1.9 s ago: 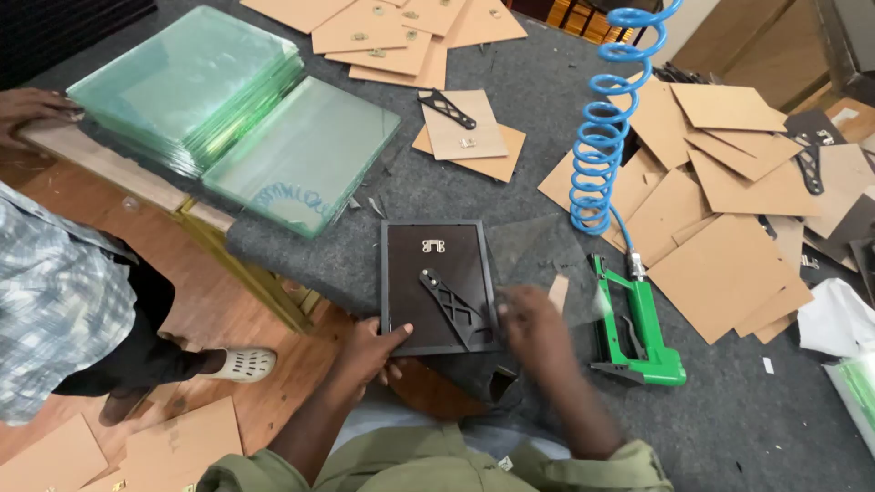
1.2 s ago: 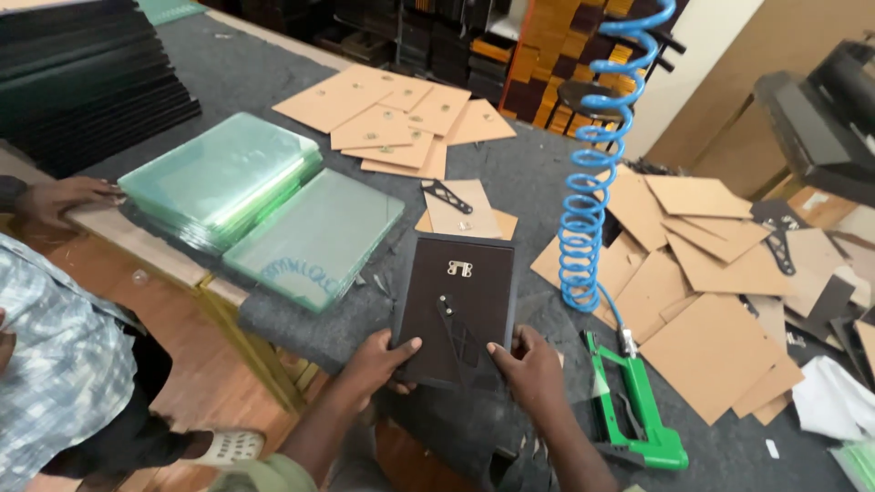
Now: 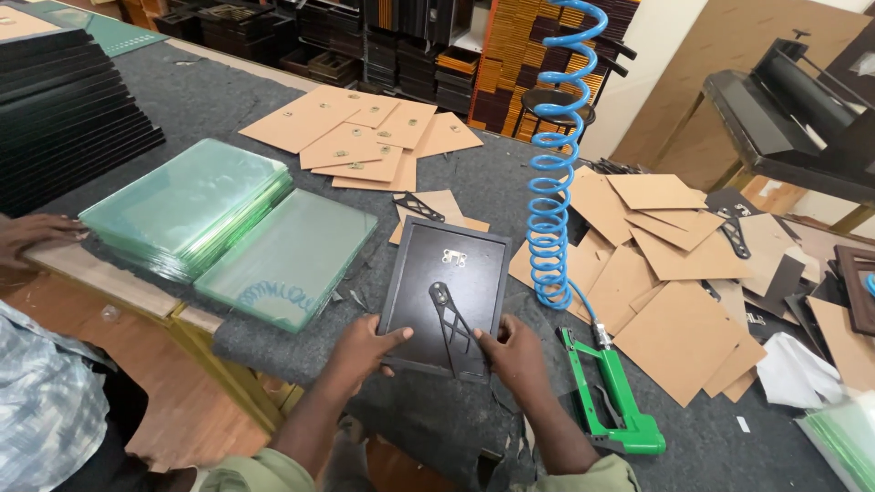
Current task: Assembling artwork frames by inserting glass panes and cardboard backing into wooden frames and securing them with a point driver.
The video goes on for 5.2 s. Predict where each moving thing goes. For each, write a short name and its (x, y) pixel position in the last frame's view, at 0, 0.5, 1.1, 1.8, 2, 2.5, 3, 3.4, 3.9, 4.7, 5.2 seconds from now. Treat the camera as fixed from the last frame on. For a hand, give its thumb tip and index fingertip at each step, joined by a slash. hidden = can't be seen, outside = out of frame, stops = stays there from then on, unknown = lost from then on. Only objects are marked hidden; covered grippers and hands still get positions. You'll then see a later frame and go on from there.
small picture frame with black easel back: (444, 298) (442, 297) (442, 300) (438, 304) (437, 303) (441, 303) (439, 305) (428, 326) (401, 369) stops
small clear glass pane: (505, 330) (505, 330) (505, 330) (505, 330) (505, 330) (505, 330) (505, 330) (505, 330) (505, 330) (520, 340) (854, 449)
left hand: (410, 330)/(401, 333) (408, 330)/(399, 335) (404, 329)/(402, 336) (399, 328)/(402, 336) (398, 329)/(402, 335) (403, 327)/(404, 340) (399, 329)/(403, 341) (394, 353)/(381, 367) (370, 398)/(360, 417) (374, 399)/(364, 416) unknown
right hand: (475, 332)/(488, 333) (473, 332)/(490, 338) (471, 334)/(486, 339) (471, 332)/(488, 339) (474, 330)/(496, 340) (476, 328)/(500, 339) (474, 330)/(502, 339) (464, 347)/(489, 357) (520, 338)/(535, 322) (551, 344)/(552, 317) outside

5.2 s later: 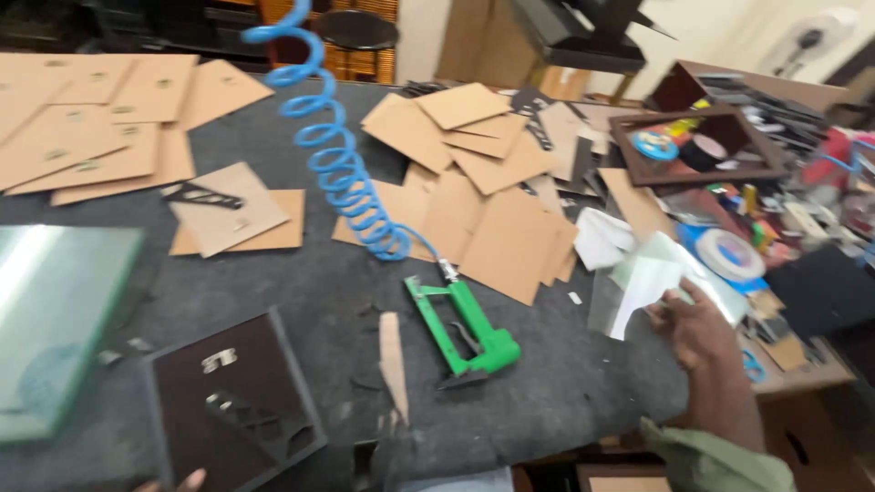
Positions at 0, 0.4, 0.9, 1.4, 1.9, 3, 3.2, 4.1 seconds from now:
small picture frame with black easel back: (237, 393) (234, 398) (232, 404) (228, 395) (232, 396) (251, 383) stops
small clear glass pane: (634, 290) (666, 298) hidden hidden hidden hidden hidden hidden
right hand: (672, 296)/(670, 277) (721, 279)/(717, 263) (588, 299)/(575, 286) (311, 388)/(300, 371) (324, 388)/(297, 379) (278, 339)/(278, 316) (278, 334)/(277, 316) (265, 324)/(249, 307)

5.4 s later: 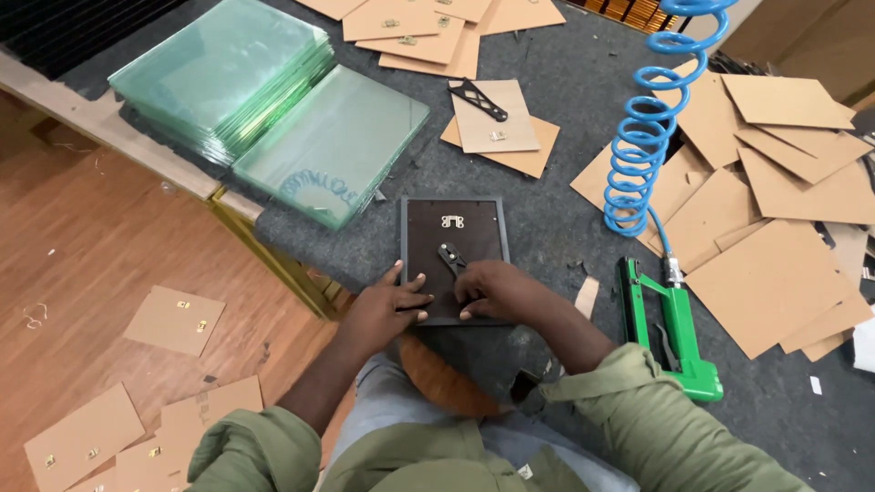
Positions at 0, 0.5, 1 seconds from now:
left hand: (422, 318)/(428, 300) (419, 307)/(427, 288) (425, 303)/(415, 228)

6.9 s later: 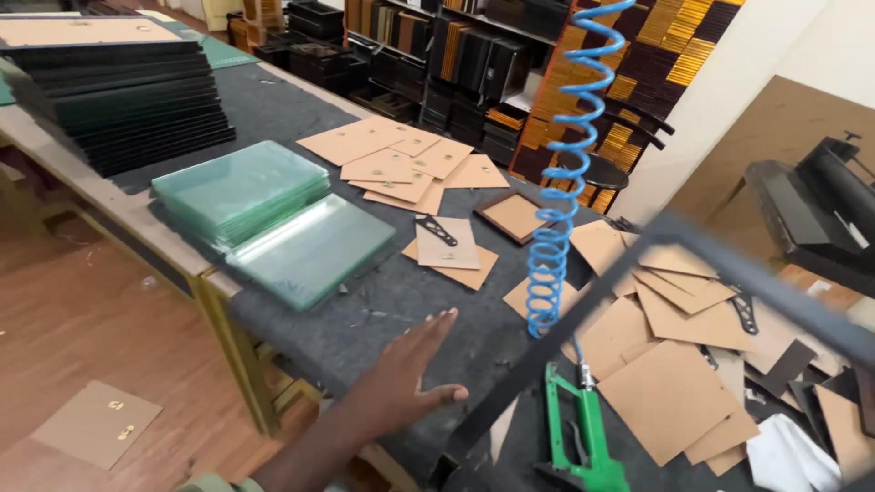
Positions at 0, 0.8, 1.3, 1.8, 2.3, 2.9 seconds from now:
large dark grey wooden frame: (656, 396) (399, 372) (396, 386) (388, 383) (419, 388) (417, 393)
large clear glass pane: (313, 249) (313, 249) (297, 262) (372, 338) (423, 386) (420, 390)
left hand: (461, 393)/(451, 318) (285, 360)/(274, 373) (265, 315)/(237, 311) (366, 405)/(361, 404) (325, 412)/(334, 426) (347, 433)/(349, 437)
right hand: (801, 343)/(804, 369) (475, 341)/(479, 334) (465, 414)/(463, 412) (426, 366)/(437, 356) (478, 405)/(497, 389) (466, 411)/(490, 388)

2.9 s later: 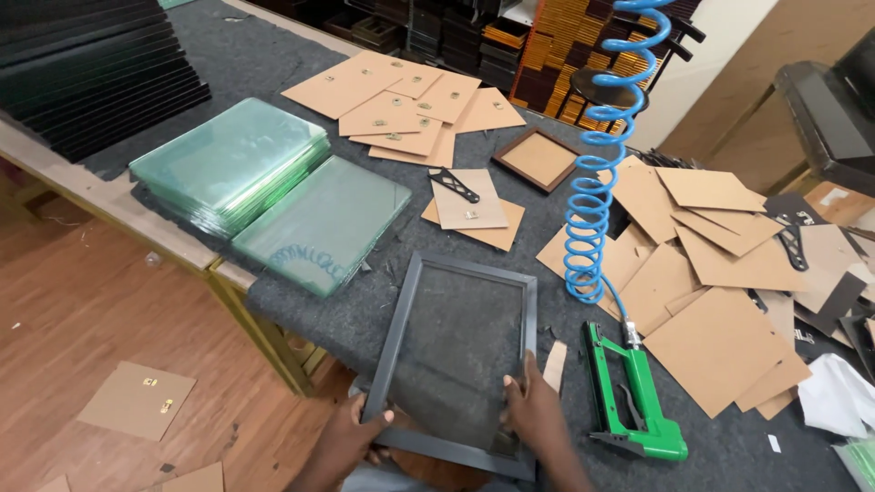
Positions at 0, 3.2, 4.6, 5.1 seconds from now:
large dark grey wooden frame: (457, 362) (469, 338) (459, 359) (466, 355)
cardboard backing with brass hangers: (380, 115) (469, 340) (456, 358) (458, 350)
green pneumatic point driver: (632, 394) (632, 394) (399, 358) (437, 226)
left hand: (390, 409)/(390, 410) outside (395, 411)/(390, 386) (402, 400)/(402, 393)
right hand: (510, 377)/(530, 350) (529, 406)/(534, 388) (423, 380)/(419, 346) (450, 245)/(456, 209)

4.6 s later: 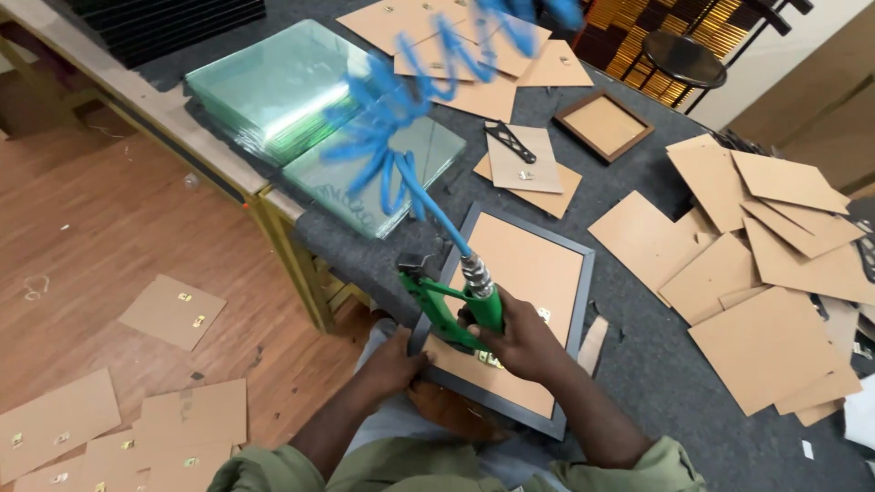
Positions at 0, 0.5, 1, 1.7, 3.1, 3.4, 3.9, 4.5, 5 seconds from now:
large dark grey wooden frame: (503, 317) (509, 314) (532, 322) (579, 343) (499, 311) (501, 308) (505, 301) (540, 347) (535, 345)
cardboard backing with brass hangers: (506, 314) (510, 312) (532, 319) (579, 343) (501, 310) (501, 308) (505, 301) (540, 347) (535, 345)
green pneumatic point driver: (454, 303) (503, 165) (553, 239) (546, 255) (457, 293) (466, 221) (509, 181) (514, 290) (505, 228)
left hand: (431, 356)/(426, 332) (439, 348)/(437, 341) (492, 393)/(494, 379) (485, 298)/(480, 277) (435, 357)/(414, 320) (434, 346)/(413, 318) (436, 351)/(437, 347) (443, 330)/(436, 310) (440, 323)/(428, 302)
right hand: (471, 330)/(470, 296) (510, 197)/(523, 159) (552, 260)/(558, 242) (536, 280)/(553, 250) (474, 319)/(470, 282) (485, 253)/(483, 217) (519, 213)/(526, 176) (515, 311)/(518, 291) (515, 257)/(526, 220)

